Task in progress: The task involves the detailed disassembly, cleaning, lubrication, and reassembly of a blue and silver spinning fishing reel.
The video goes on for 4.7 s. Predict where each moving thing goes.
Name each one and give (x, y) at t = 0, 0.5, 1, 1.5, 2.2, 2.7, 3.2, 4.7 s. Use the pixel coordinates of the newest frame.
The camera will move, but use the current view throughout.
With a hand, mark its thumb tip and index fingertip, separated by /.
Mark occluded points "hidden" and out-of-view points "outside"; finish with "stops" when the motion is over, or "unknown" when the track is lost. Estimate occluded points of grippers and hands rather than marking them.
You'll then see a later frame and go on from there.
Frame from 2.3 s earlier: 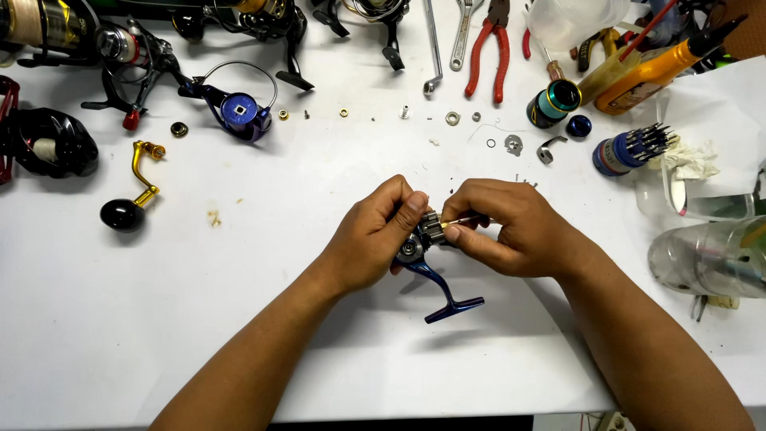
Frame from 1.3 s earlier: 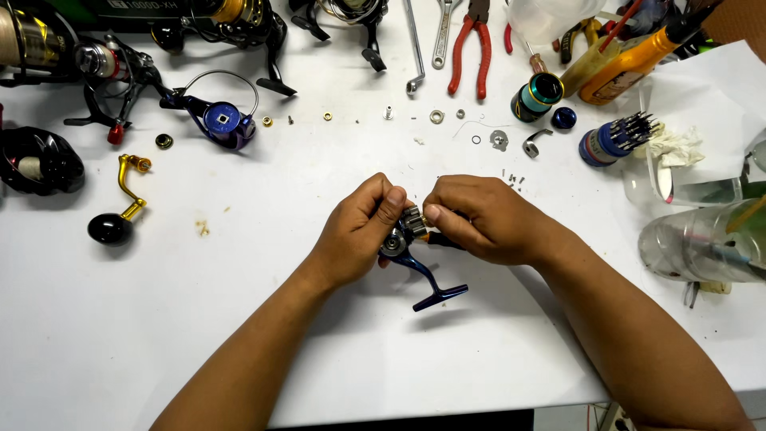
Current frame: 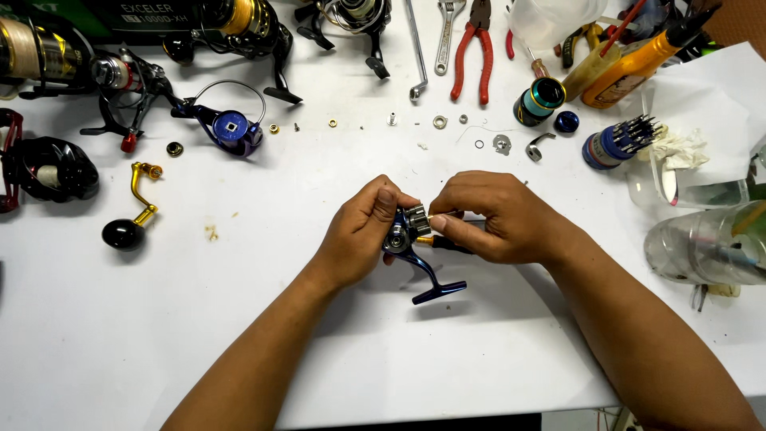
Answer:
blue spinning reel body: (401, 232) (401, 236) (402, 235) (399, 235) (410, 210) (404, 200) (405, 201) (414, 220)
left hand: (388, 184)/(415, 208) (392, 188)/(415, 211) (391, 187)/(415, 210) (390, 188)/(414, 211) (430, 235)/(418, 170) (423, 226)/(414, 169) (424, 228)/(415, 170) (444, 241)/(411, 179)
right hand: (433, 214)/(430, 221) (433, 219)/(436, 222) (433, 209)/(435, 225) (432, 219)/(437, 225) (447, 184)/(456, 210) (446, 185)/(442, 200) (445, 194)/(446, 199) (421, 236)/(418, 201)

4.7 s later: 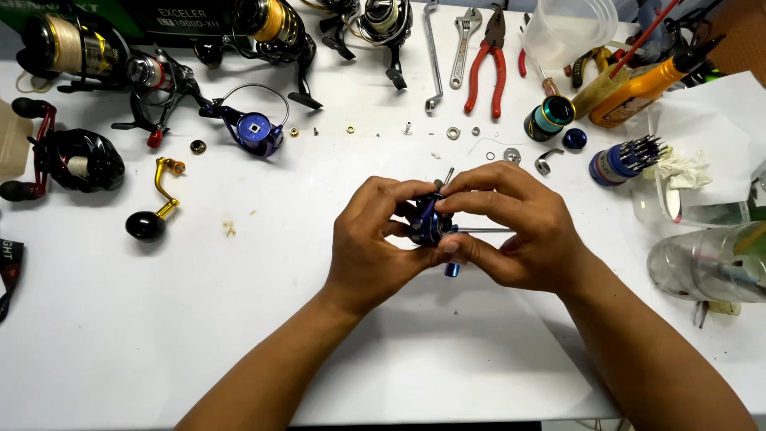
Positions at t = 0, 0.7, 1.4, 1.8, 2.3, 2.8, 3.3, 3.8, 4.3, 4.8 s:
blue spinning reel body: (431, 223) (433, 228) (440, 238) (438, 236) (430, 227) (424, 218) (423, 218) (424, 235) stops
left hand: (458, 244)/(430, 183) (455, 263)/(441, 200) (450, 271)/(457, 212) (459, 269)/(455, 214) (452, 263)/(445, 197) (444, 250)/(440, 180) (439, 243)/(433, 191) (437, 230)/(417, 214) (439, 237)/(414, 218) (437, 236)/(415, 221)
right hand: (438, 238)/(437, 204) (471, 217)/(461, 199) (477, 224)/(483, 172) (472, 213)/(486, 159) (477, 203)/(470, 181) (462, 196)/(462, 199) (467, 202)/(459, 195) (443, 247)/(447, 232) (440, 245)/(446, 237) (439, 250)/(444, 243)

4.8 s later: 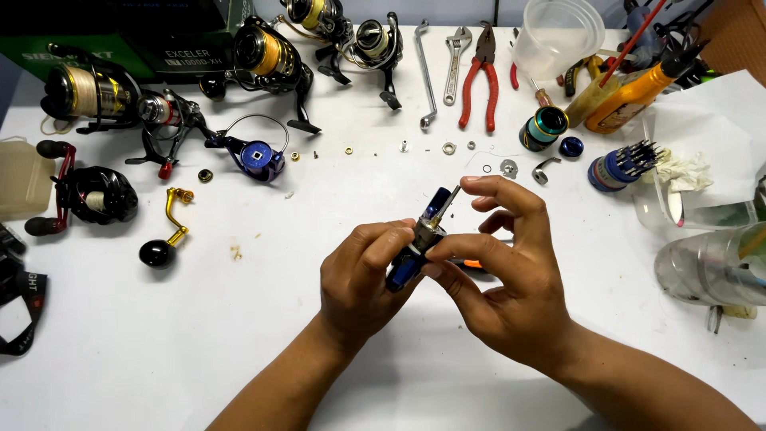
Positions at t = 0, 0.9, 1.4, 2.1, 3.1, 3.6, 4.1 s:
blue spinning reel body: (413, 253) (413, 260) (407, 234) stops
left hand: (429, 249)/(405, 237) (454, 290)/(408, 235) (434, 257)/(423, 210) (434, 262)/(426, 209) (438, 258)/(430, 211) stops
right hand: (430, 263)/(433, 256) (430, 276)/(454, 253) (459, 235)/(462, 218) (463, 216)/(451, 239) (457, 210)/(449, 242) (462, 222)/(451, 232) (460, 213)/(451, 243)

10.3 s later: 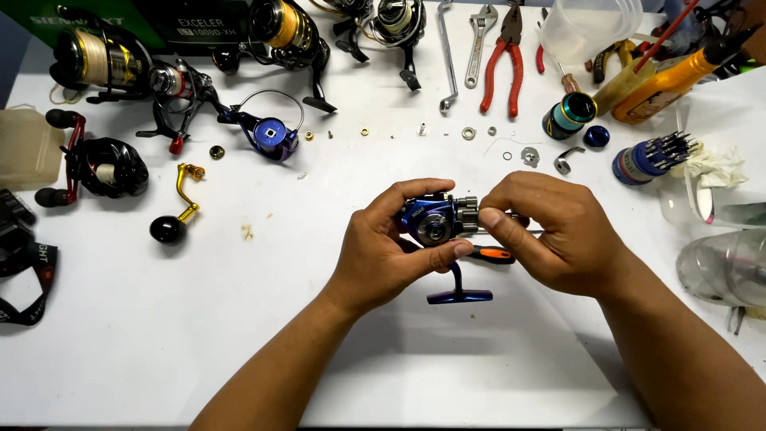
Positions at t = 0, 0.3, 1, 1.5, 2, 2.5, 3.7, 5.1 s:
blue spinning reel body: (434, 223) (435, 223) (431, 225) (428, 227) (431, 239) (432, 255) (427, 257) (424, 253)
left hand: (463, 252)/(450, 187) (464, 254)/(451, 189) (463, 251)/(452, 193) (464, 249)/(453, 205) (462, 265)/(445, 229) (455, 291)/(441, 248) (436, 291)/(425, 250) (441, 274)/(430, 251)
right hand: (486, 206)/(477, 222) (487, 210)/(486, 221) (485, 209)/(482, 220) (482, 219)/(484, 214) (473, 253)/(475, 232) (479, 281)/(472, 254) (460, 308)/(464, 258) (452, 284)/(461, 258)

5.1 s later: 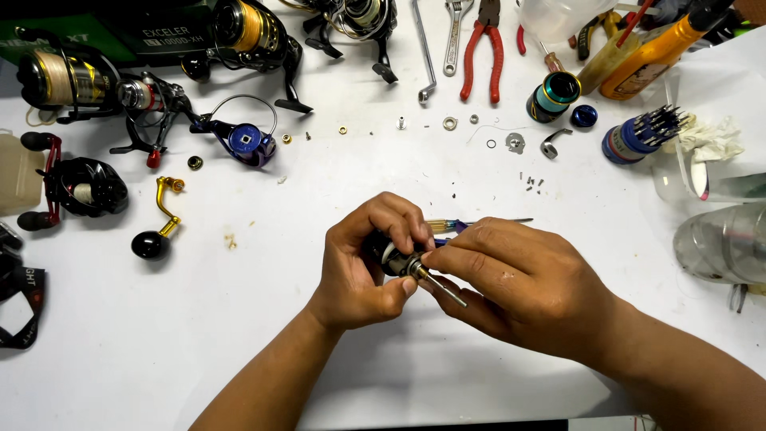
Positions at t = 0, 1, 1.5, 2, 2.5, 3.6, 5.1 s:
blue spinning reel body: (395, 254) (398, 255) (401, 251) (403, 245) (407, 251) (408, 250) (410, 241)
left hand: (414, 275)/(402, 251) (420, 277)/(428, 243) (433, 272)/(428, 238) (431, 262)/(428, 230) (434, 253)/(430, 235) (429, 254)/(431, 229) (433, 250)/(426, 216)
right hand: (427, 283)/(433, 256) (438, 288)/(437, 263) (449, 277)/(444, 251) (452, 259)/(454, 235) (448, 250)/(451, 243) (452, 252)/(443, 233) (453, 244)/(450, 234)

